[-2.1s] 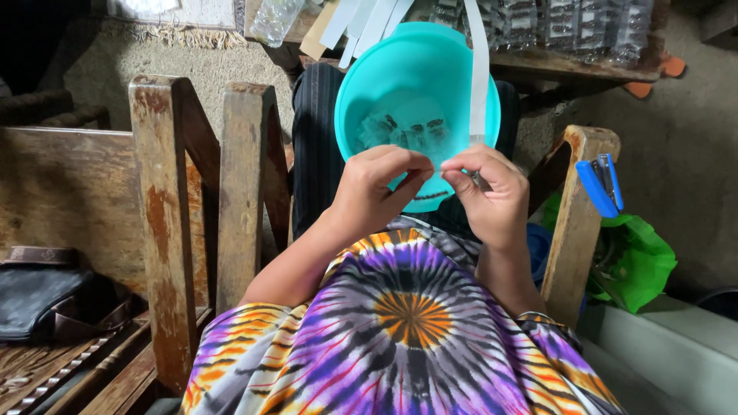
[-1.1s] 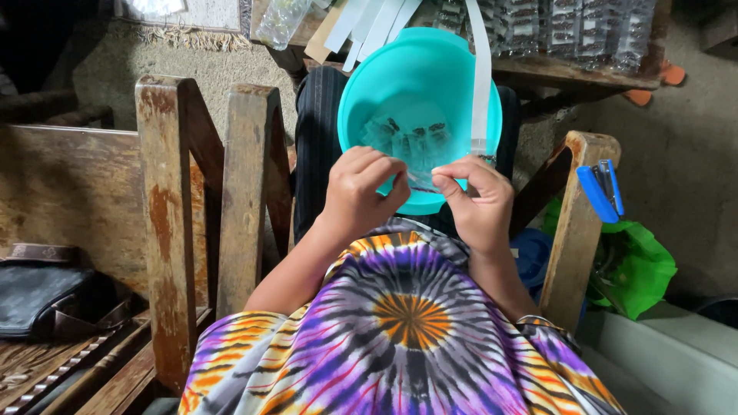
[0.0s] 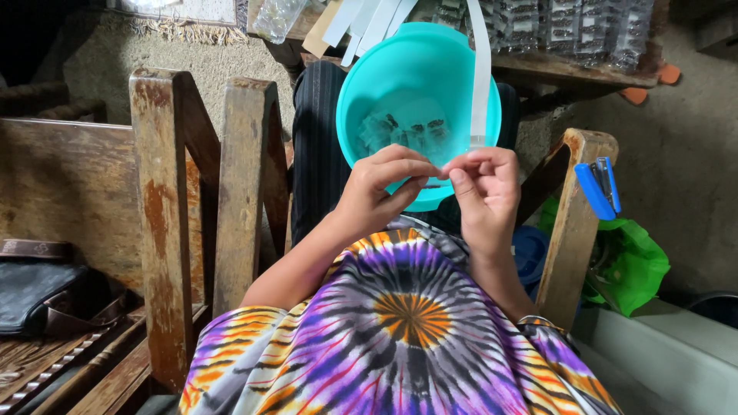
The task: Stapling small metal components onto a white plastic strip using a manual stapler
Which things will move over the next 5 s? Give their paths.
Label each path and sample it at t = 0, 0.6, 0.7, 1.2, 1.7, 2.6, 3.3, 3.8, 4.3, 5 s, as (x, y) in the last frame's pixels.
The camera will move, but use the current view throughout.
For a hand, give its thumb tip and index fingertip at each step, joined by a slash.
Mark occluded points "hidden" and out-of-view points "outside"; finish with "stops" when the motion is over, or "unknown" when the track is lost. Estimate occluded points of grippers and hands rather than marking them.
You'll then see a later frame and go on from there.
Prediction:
small clear packet of dark pieces: (435, 182) (441, 179) (441, 181) (436, 179) (440, 178) (441, 183) (435, 190) (436, 190) (432, 191) (427, 195)
left hand: (426, 178)/(437, 175) (432, 174)/(444, 166) (429, 171)/(441, 166) (426, 164)/(438, 160) (432, 171)/(439, 163) (436, 177)/(438, 168) (436, 182)/(436, 180) (420, 183)/(424, 193) (422, 186)/(422, 193) (425, 196)/(425, 196)
right hand: (456, 169)/(470, 158) (459, 164)/(453, 166) (461, 162)/(455, 166) (459, 165)/(450, 164) (458, 166)/(449, 161) (453, 178)/(458, 172) (444, 178)/(444, 178) (452, 179)/(450, 183) (442, 187)/(441, 181) (426, 190)/(430, 194)

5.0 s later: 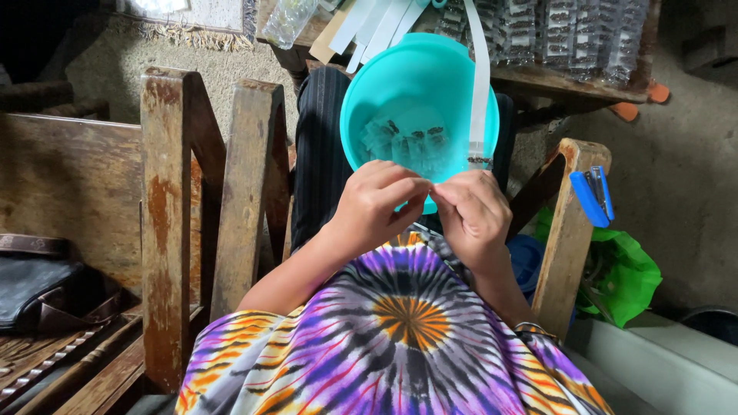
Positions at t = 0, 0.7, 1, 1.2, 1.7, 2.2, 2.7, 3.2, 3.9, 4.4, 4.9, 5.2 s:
long white strip with stapled packets: (481, 88) (481, 88) (481, 88) (481, 88) (503, 107) (477, 103) (469, 100) (467, 105) (459, 108) (453, 104) (449, 104) (433, 98)
small clear packet of dark pieces: (431, 191) (514, 185) (535, 195) (509, 184) (477, 166) (457, 162) (448, 167) (443, 172) (434, 176) (430, 175) (430, 172) (422, 166)
left hand: (429, 192)/(429, 192) (413, 148)/(416, 147) (445, 142)/(468, 123) (461, 137)/(478, 122) (463, 165)/(487, 145) (445, 174)/(469, 139) (437, 179)/(460, 144) (436, 184)/(455, 151) (428, 170)/(433, 157) (422, 168)/(424, 165) (427, 164)/(427, 162) (415, 153)/(413, 161)
right hand: (430, 186)/(433, 191) (538, 187)/(535, 193) (559, 198)/(558, 200) (530, 181)/(532, 182) (494, 163)/(494, 161) (469, 160)/(470, 158) (453, 163)/(458, 164) (448, 168)/(452, 170) (445, 167)/(452, 175) (440, 169)/(446, 175) (448, 165)/(448, 167) (575, 159)/(600, 152)

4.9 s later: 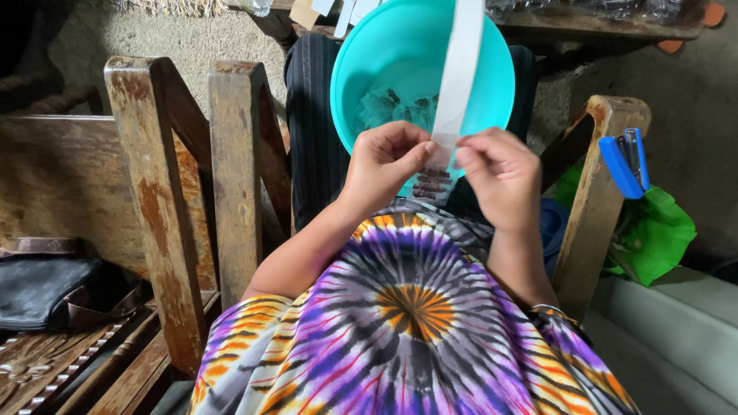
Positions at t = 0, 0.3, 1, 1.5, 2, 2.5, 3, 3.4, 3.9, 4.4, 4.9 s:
blue stapler: (624, 164) (624, 164) (622, 146) (529, 155) (504, 146) (489, 140) (479, 162) (466, 166) (468, 167) (461, 171) (521, 138)
long white strip with stapled packets: (457, 81) (436, 79) (425, 73) (426, 75) (447, 75) (459, 75) (473, 75) (484, 75) (504, 72) (536, 46) (466, 41)
small clear packet of dark pieces: (438, 154) (429, 152) (428, 144) (430, 144) (437, 150) (436, 159) (434, 159) (429, 163) (428, 166) (430, 156) (431, 148)
left hand: (435, 145)/(435, 143) (420, 137)/(418, 146) (416, 133)/(413, 141) (415, 133)/(417, 134) (427, 140)/(426, 142) (429, 147)/(429, 149) (429, 150)/(432, 148) (432, 153)/(434, 153) (456, 190)/(446, 139) (462, 200)/(451, 150) (430, 155)/(436, 137)
right hand: (460, 146)/(460, 147) (613, 130)/(645, 118) (600, 147)/(642, 137) (481, 145)/(499, 140) (452, 139)/(476, 141) (476, 175)/(493, 110) (448, 193)/(472, 141) (438, 188)/(466, 152) (439, 191)/(475, 154) (429, 193)/(476, 160) (501, 152)/(534, 106)

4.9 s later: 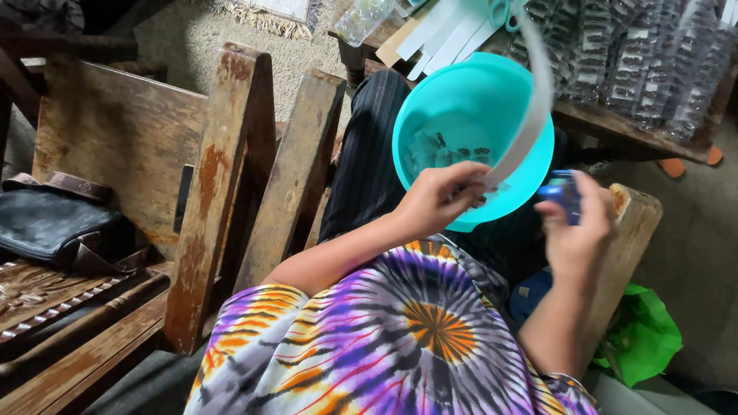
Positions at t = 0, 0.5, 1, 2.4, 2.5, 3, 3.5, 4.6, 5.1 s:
blue stapler: (562, 196) (636, 230) (645, 243) stops
long white strip with stapled packets: (540, 106) (506, 110) (493, 117) (539, 133) (541, 133) (542, 130) (558, 126) stops
small clear packet of dark pieces: (484, 184) (477, 168) (481, 163) (533, 160) (535, 160) (535, 156) (549, 155) stops
left hand: (482, 191)/(492, 177) (472, 170)/(479, 151) (472, 170)/(480, 141) (425, 136)/(426, 137) (425, 136)/(425, 136) (413, 128)/(420, 127) (488, 185)/(488, 192) (495, 189)/(512, 160) (490, 190)/(510, 155)
right hand: (542, 204)/(576, 175) (616, 223)/(650, 231) (455, 232)/(507, 187) (535, 207)/(554, 190) (536, 206)/(555, 191) (538, 202)/(550, 189) (476, 199)/(484, 185) (496, 186)/(503, 187) (498, 186)/(502, 193)

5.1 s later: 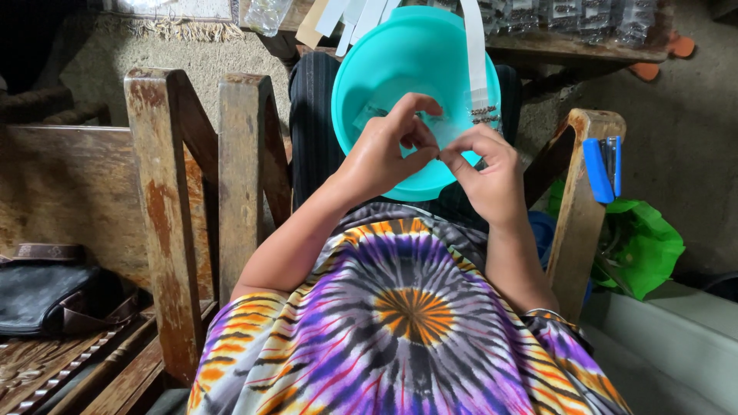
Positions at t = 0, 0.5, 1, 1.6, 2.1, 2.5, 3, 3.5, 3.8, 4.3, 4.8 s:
small clear packet of dark pieces: (445, 136) (442, 142) (444, 137) (442, 148) (436, 156) (438, 154) (436, 159) (440, 153) (438, 162) stops
left hand: (432, 154)/(439, 113) (427, 151)/(437, 110) (430, 154)/(432, 116) (436, 162)/(427, 129) (435, 145)/(407, 144) (435, 148)/(421, 150) (430, 150)/(437, 143) (429, 148)/(429, 150) (432, 150)/(431, 144) (426, 153)/(433, 150) (429, 152)/(438, 150)
right hand: (439, 148)/(445, 154) (440, 150)/(445, 159) (443, 151)/(446, 157) (452, 139)/(456, 145) (449, 149)/(475, 161) (447, 155)/(459, 154) (446, 153)/(458, 149) (452, 149)/(456, 153) (453, 154)/(461, 150) (451, 153)/(460, 151) (452, 152)/(458, 159)

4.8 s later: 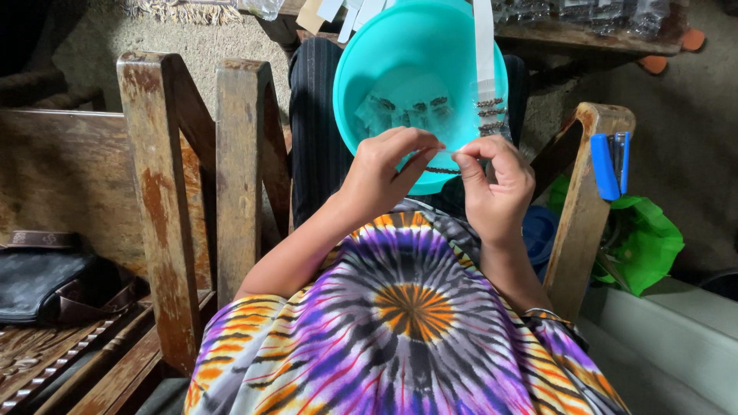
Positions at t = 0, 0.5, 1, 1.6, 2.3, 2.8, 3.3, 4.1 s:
left hand: (433, 147)/(442, 146) (436, 154)/(436, 156) (417, 138)/(429, 123) (430, 144)/(434, 145) (421, 146)/(425, 149) (424, 143)/(425, 141) (420, 147)/(429, 146) (427, 143)/(432, 137)
right hand: (457, 148)/(463, 155) (450, 149)/(453, 158) (454, 145)/(460, 151) (441, 150)/(447, 141) (470, 150)/(461, 151) (442, 155)/(439, 158) (447, 151)/(445, 151) (449, 144)/(454, 138)

